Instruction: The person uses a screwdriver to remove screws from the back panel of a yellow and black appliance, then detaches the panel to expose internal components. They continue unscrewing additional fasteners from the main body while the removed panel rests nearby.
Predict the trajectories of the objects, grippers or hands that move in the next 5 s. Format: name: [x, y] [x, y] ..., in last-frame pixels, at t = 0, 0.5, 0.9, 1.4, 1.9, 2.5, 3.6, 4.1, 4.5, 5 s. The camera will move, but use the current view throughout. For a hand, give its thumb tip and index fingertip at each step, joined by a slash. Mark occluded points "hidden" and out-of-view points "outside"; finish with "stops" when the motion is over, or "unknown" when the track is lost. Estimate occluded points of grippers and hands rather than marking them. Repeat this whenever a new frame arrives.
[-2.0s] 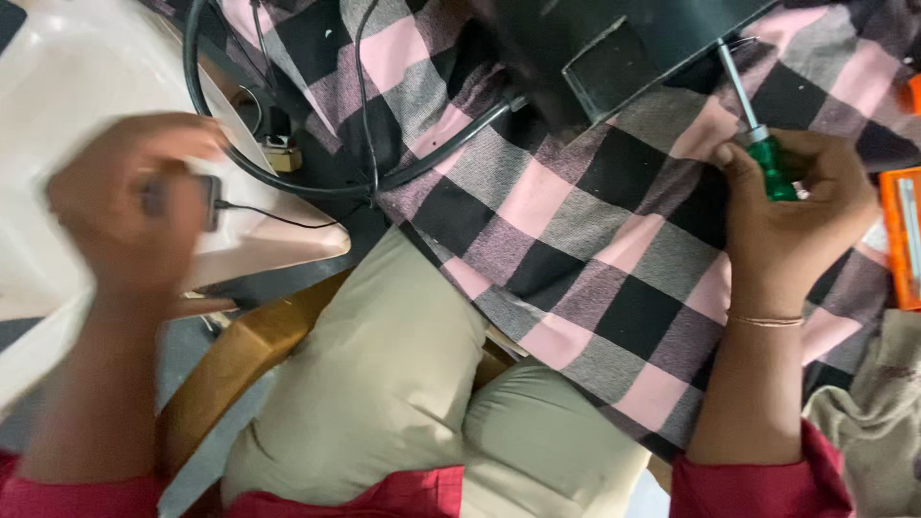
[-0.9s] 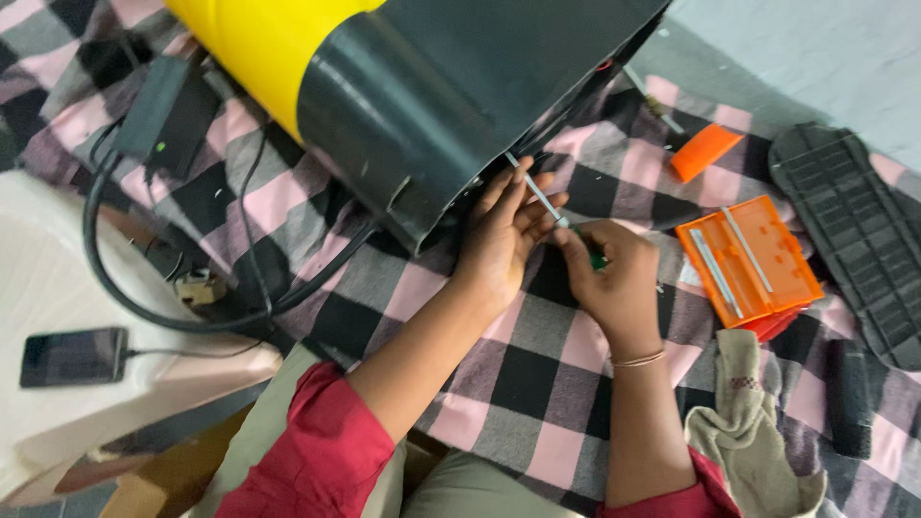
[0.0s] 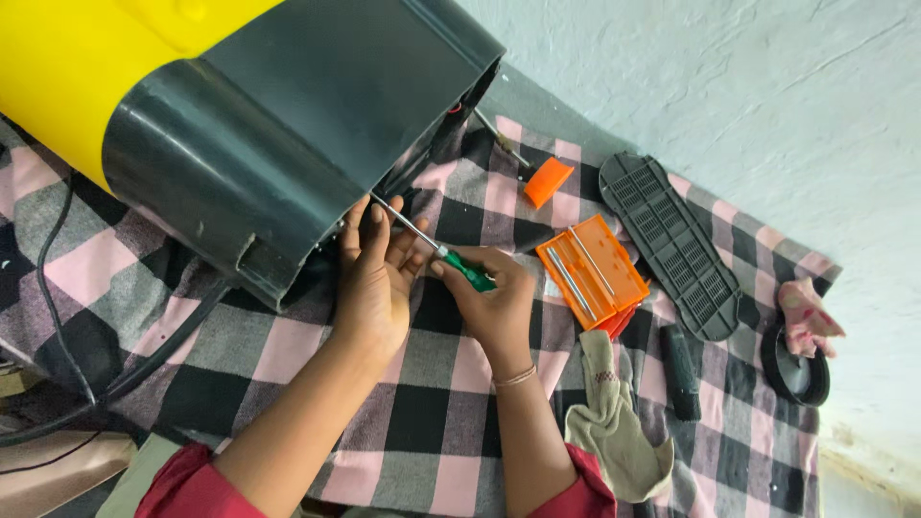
left hand: [381, 209]/[367, 188] [391, 219]/[372, 190] [389, 214]/[379, 196] [386, 217]/[380, 197] [387, 217]/[386, 199] [378, 215]/[388, 208] [374, 208]/[386, 202] [355, 207]/[382, 200] stops

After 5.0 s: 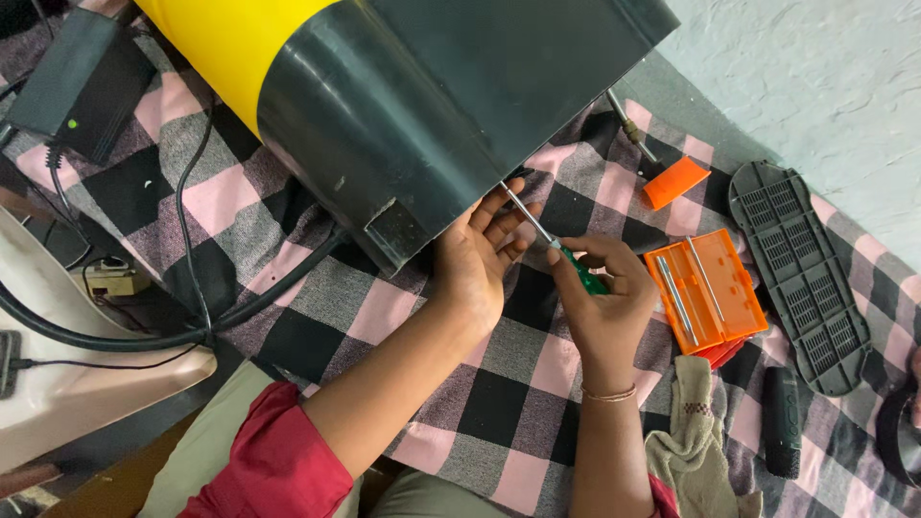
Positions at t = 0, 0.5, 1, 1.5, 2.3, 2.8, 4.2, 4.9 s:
green-handled screwdriver: [555, 245] [553, 245] [557, 244] [564, 241] [553, 244] [557, 241] [541, 260] [581, 264]
left hand: [470, 184]/[504, 182] [469, 184]/[501, 185] [466, 183]/[503, 185] [457, 182]/[500, 188] [454, 180]/[497, 186] [463, 182]/[496, 188] [483, 193]/[502, 188] [606, 263]/[625, 219]
right hand: [554, 253]/[565, 247] [549, 256]/[565, 246] [554, 255]/[574, 245] [595, 253]/[602, 241] [573, 255]/[576, 235] [552, 259]/[590, 235] [536, 268]/[548, 257] [557, 292]/[553, 265]

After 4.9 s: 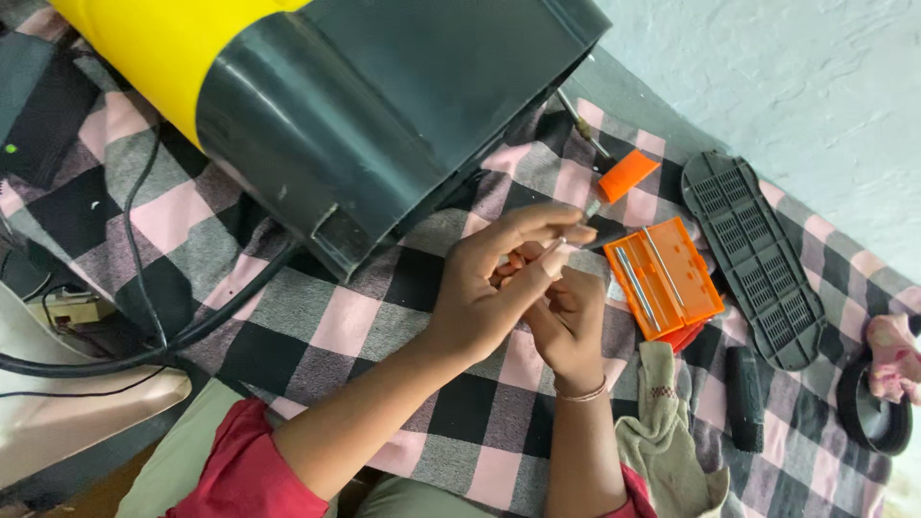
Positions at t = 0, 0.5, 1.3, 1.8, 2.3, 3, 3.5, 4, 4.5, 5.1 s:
green-handled screwdriver: [535, 262] [524, 274] [638, 261] [624, 262] [580, 261] [522, 268] [573, 241] [580, 221] [575, 219] [579, 210]
left hand: [553, 258]/[568, 215] [555, 271]/[572, 216] [564, 280]/[550, 201] [564, 277]/[547, 202] [534, 243]/[535, 208] [483, 213]/[487, 195] [527, 206]/[527, 173] [543, 185]/[533, 153] [544, 174]/[545, 154] [539, 164]/[543, 141]
right hand: [518, 291]/[513, 264] [516, 284]/[516, 271] [657, 265]/[647, 242] [642, 269]/[633, 249] [604, 254]/[568, 234] [526, 295]/[530, 249] [597, 279]/[618, 264] [602, 267]/[611, 264] [600, 262]/[608, 260] [635, 266]/[606, 243]

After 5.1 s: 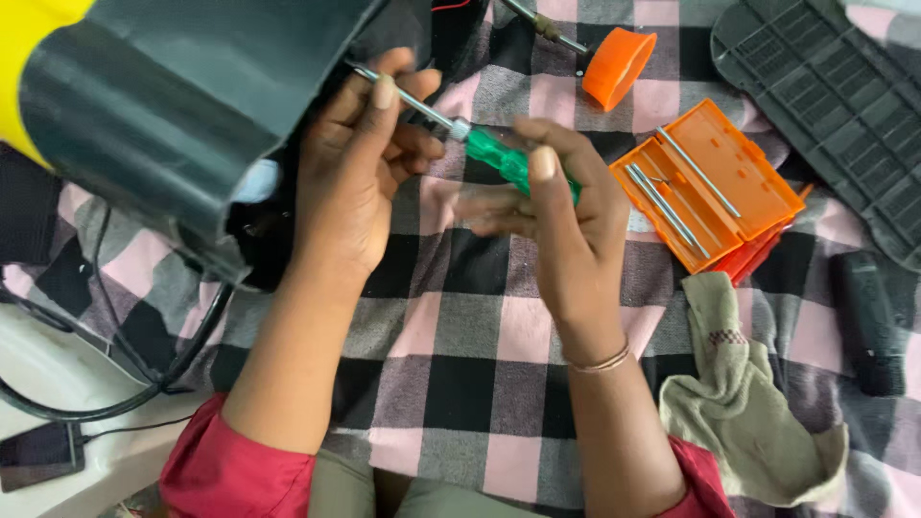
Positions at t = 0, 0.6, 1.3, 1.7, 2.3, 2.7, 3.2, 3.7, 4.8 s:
green-handled screwdriver: [460, 129] [469, 139] [469, 157] [457, 149] [456, 162] [469, 157] stops
left hand: [387, 97]/[410, 66] [385, 102]/[429, 85] [394, 120]/[427, 106] [394, 120]/[425, 107] [408, 124]/[435, 117] [422, 132]/[435, 131] [418, 137]/[441, 141] [418, 138]/[436, 137] [434, 151]/[457, 156]
right hand: [533, 172]/[510, 156] [506, 165]/[488, 191] [523, 165]/[488, 144] [501, 203]/[479, 166] [485, 235]/[472, 196] [504, 193]/[478, 175] [494, 227]/[488, 189] [507, 188]/[466, 201] [538, 168]/[465, 222]

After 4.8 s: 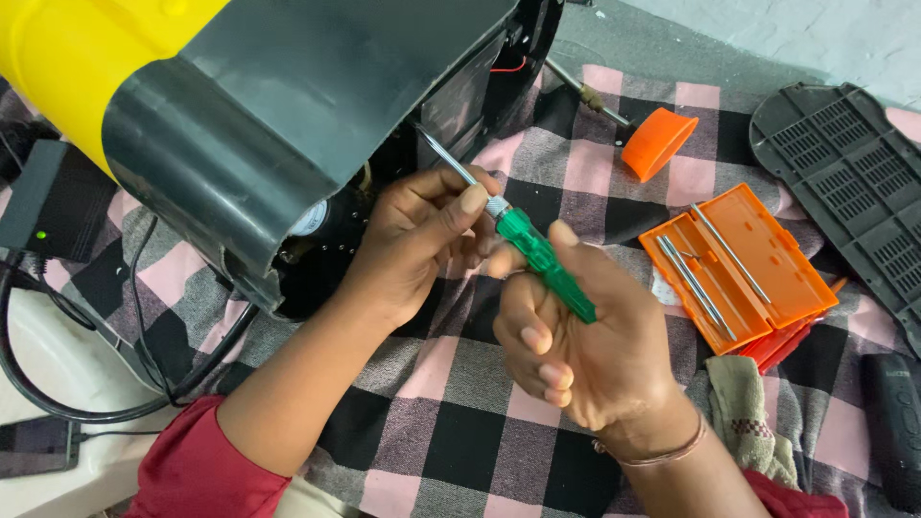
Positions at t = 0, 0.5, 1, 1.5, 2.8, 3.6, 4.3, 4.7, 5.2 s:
green-handled screwdriver: [499, 210] [481, 221] [492, 215] [499, 208] [500, 212] [502, 213] [488, 210] [519, 219] [515, 217]
left hand: [471, 196]/[493, 202] [454, 198]/[482, 198] [461, 190]/[494, 194] [454, 184]/[483, 179] [451, 175]/[478, 186] [449, 180]/[479, 184] [440, 166]/[466, 161] [455, 179]/[492, 167] [452, 174]/[488, 152]
right hand: [572, 225]/[493, 271] [487, 304]/[510, 232] [509, 268]/[519, 242] [511, 265]/[527, 200] [508, 272]/[539, 219] [515, 277]/[551, 230] [498, 283]/[524, 224] [550, 271]/[560, 229] [543, 269]/[557, 225]

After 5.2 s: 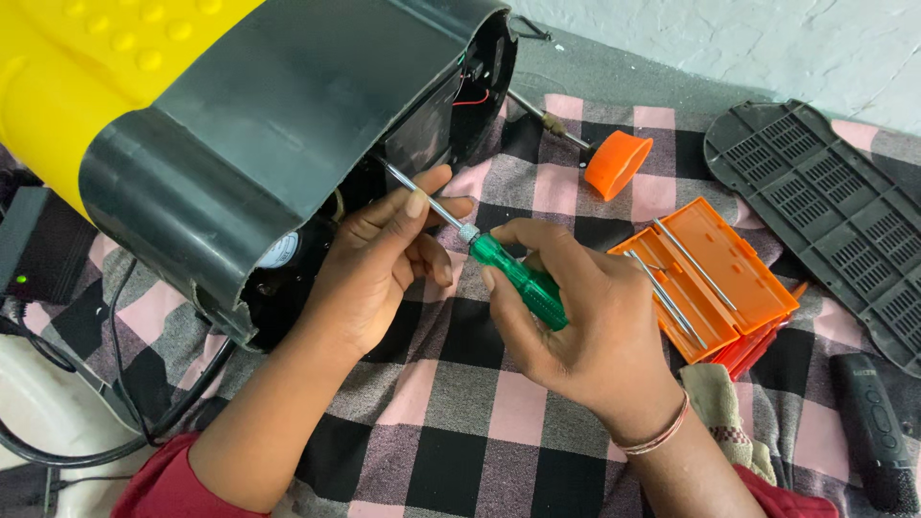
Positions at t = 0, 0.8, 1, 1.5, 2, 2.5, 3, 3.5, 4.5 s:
green-handled screwdriver: [471, 235] [470, 222] [454, 235] [472, 230] [454, 233] [468, 223] [465, 238] [499, 278] [493, 279]
left hand: [411, 199]/[446, 177] [401, 198]/[438, 177] [399, 195]/[435, 186] [402, 197]/[437, 190] [418, 213]/[449, 224] [408, 205]/[448, 216] [392, 193]/[434, 190] [349, 171]/[426, 164] [374, 176]/[378, 166]
right hand: [494, 280]/[504, 239] [499, 271]/[483, 242] [475, 283]/[470, 244] [501, 257]/[501, 253] [469, 284]/[493, 246] [503, 264]/[510, 256] [484, 265]/[498, 236] [500, 304]/[524, 295] [500, 303]/[535, 301]

